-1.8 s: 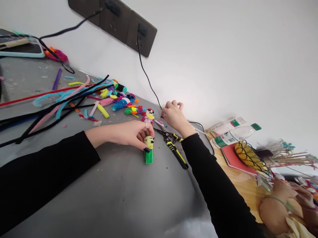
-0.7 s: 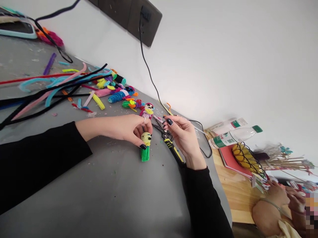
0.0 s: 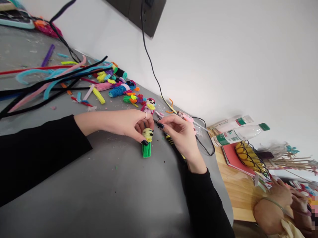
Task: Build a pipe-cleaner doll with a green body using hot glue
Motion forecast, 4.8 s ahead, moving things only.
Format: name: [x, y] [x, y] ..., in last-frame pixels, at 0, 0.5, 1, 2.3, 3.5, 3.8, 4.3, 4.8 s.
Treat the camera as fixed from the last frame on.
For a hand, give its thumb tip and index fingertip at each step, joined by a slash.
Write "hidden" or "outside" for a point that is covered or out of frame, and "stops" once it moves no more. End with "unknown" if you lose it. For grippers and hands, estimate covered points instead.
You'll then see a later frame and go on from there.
right hand: [159, 123]/[158, 123] [154, 128]/[152, 132] [151, 131]/[148, 135] [153, 133]/[148, 135] [162, 135]/[147, 140] [164, 135]/[148, 137] [164, 134]/[149, 138] [162, 135]/[147, 140]

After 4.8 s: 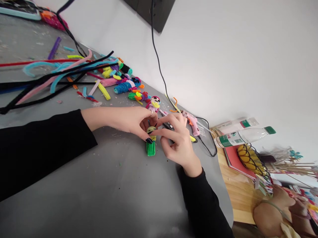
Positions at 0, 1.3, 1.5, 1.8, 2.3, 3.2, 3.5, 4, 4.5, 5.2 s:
pipe-cleaner doll with green body and yellow head: [151, 141] [151, 141] [152, 136] [156, 122] [165, 105] [144, 86] [150, 98] [149, 93] [152, 97] [150, 99]
left hand: [152, 142]/[155, 130] [153, 142]/[156, 130] [154, 135]/[157, 125] [155, 118]/[157, 109] [161, 112]/[163, 101] [155, 96]/[150, 91] [160, 109]/[152, 107] [160, 105]/[153, 102] [163, 115]/[155, 100] [161, 113]/[153, 96]
right hand: [166, 134]/[151, 139] [171, 131]/[156, 136] [187, 123]/[172, 123] [174, 123]/[170, 117] [166, 118]/[170, 118] [158, 127]/[152, 125] [165, 124]/[157, 118] [157, 118]/[152, 119] [166, 115]/[161, 114] [166, 121]/[162, 121]

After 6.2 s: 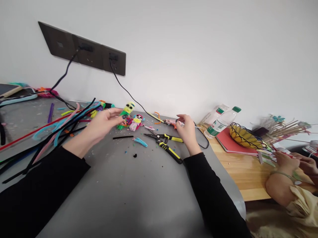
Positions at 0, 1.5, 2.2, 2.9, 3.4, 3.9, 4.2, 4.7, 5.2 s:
pipe-cleaner doll with green body and yellow head: [128, 110] hidden [131, 108] [144, 111] [132, 107] [141, 116] [141, 117] [145, 120] [145, 122]
pink hot glue gun: [176, 124] [179, 124] [183, 112] [181, 110] [188, 110] [176, 111] [176, 111] [169, 113] [167, 114]
right hand: [177, 122]/[176, 117] [178, 127]/[181, 127] [181, 118]/[188, 119] [178, 115]/[183, 117] [185, 113]/[189, 117] [175, 118]/[182, 115] [175, 118]/[183, 115] [169, 121]/[176, 117] [168, 122]/[174, 117]

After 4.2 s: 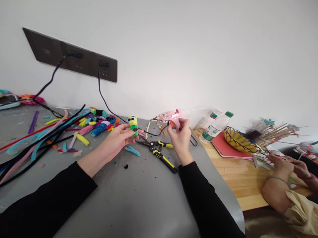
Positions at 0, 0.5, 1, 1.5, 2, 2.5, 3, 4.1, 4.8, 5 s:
pipe-cleaner doll with green body and yellow head: [134, 125] [137, 128] [138, 129] [137, 129] [137, 130] [137, 130] [137, 129] [138, 131] [132, 123] [130, 122]
pink hot glue gun: [170, 117] [163, 119] [160, 121] [160, 121] [160, 121] [160, 121] [160, 121] [164, 122] [164, 132] [167, 133]
left hand: [138, 130]/[136, 127] [145, 137]/[137, 129] [147, 138]/[138, 130] [147, 138]/[138, 130] [147, 138]/[138, 130] [146, 138]/[138, 130] [147, 138]/[137, 130] [144, 136]/[136, 129] [139, 131]/[132, 125] [138, 130]/[130, 124]
right hand: [169, 125]/[177, 121] [163, 128]/[170, 123] [161, 129]/[168, 124] [161, 129]/[168, 124] [162, 129]/[167, 125] [162, 128]/[168, 125] [162, 128]/[167, 125] [170, 126]/[169, 125] [157, 133]/[154, 133] [134, 160]/[131, 164]

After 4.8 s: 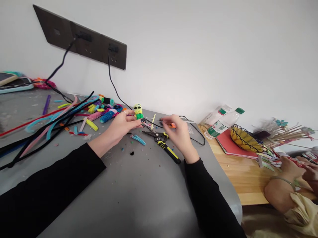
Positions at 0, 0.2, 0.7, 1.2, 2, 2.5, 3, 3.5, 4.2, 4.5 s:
pipe-cleaner doll with green body and yellow head: [139, 112] [137, 111] [138, 111] [145, 119] [148, 122] stops
pink hot glue gun: [170, 123] [180, 130] stops
small black pipe-cleaner piece: [132, 153] [132, 153] [133, 153] [151, 124] [154, 121] [151, 123] stops
left hand: [146, 120]/[139, 114] [145, 119]/[137, 113] [145, 120]/[136, 113] [151, 129]/[143, 117] [153, 133]/[146, 121] [153, 134]/[147, 122] [153, 134]/[147, 122] [156, 133]/[147, 121] stops
right hand: [163, 124]/[161, 124] [139, 147]/[137, 151] [135, 151]/[135, 154] [157, 124]/[153, 127] [158, 122]/[157, 123] [156, 124]/[153, 126] [156, 124]/[152, 124] [157, 125]/[150, 125] [159, 126]/[148, 124] [161, 126]/[149, 121]

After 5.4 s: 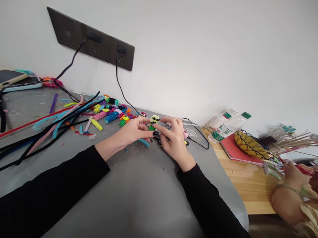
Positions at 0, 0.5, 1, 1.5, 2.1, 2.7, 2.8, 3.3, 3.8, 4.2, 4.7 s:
pipe-cleaner doll with green body and yellow head: [154, 123] [153, 123] [153, 123] [154, 124] [154, 123] [154, 122] [154, 123] [154, 123] [150, 119] [152, 119] [145, 117]
small black pipe-cleaner piece: [154, 123] [154, 123] [154, 123] [155, 124] [155, 122] [155, 122] [155, 123] [154, 123] [150, 119] [151, 119] [144, 118]
left hand: [160, 136]/[152, 124] [161, 135]/[152, 123] [160, 135]/[152, 123] [159, 136]/[153, 123] [161, 136]/[153, 123] [160, 136]/[153, 123] [159, 135]/[153, 122] [160, 135]/[153, 123] [153, 130]/[148, 119] [155, 130]/[150, 118] [154, 128]/[147, 111]
right hand: [165, 131]/[151, 126] [169, 129]/[155, 123] [168, 130]/[153, 124] [165, 130]/[152, 126] [167, 131]/[153, 126] [168, 131]/[154, 127] [167, 131]/[154, 127] [168, 131]/[155, 127] [172, 128]/[164, 117] [162, 129]/[159, 119] [164, 129]/[159, 122]

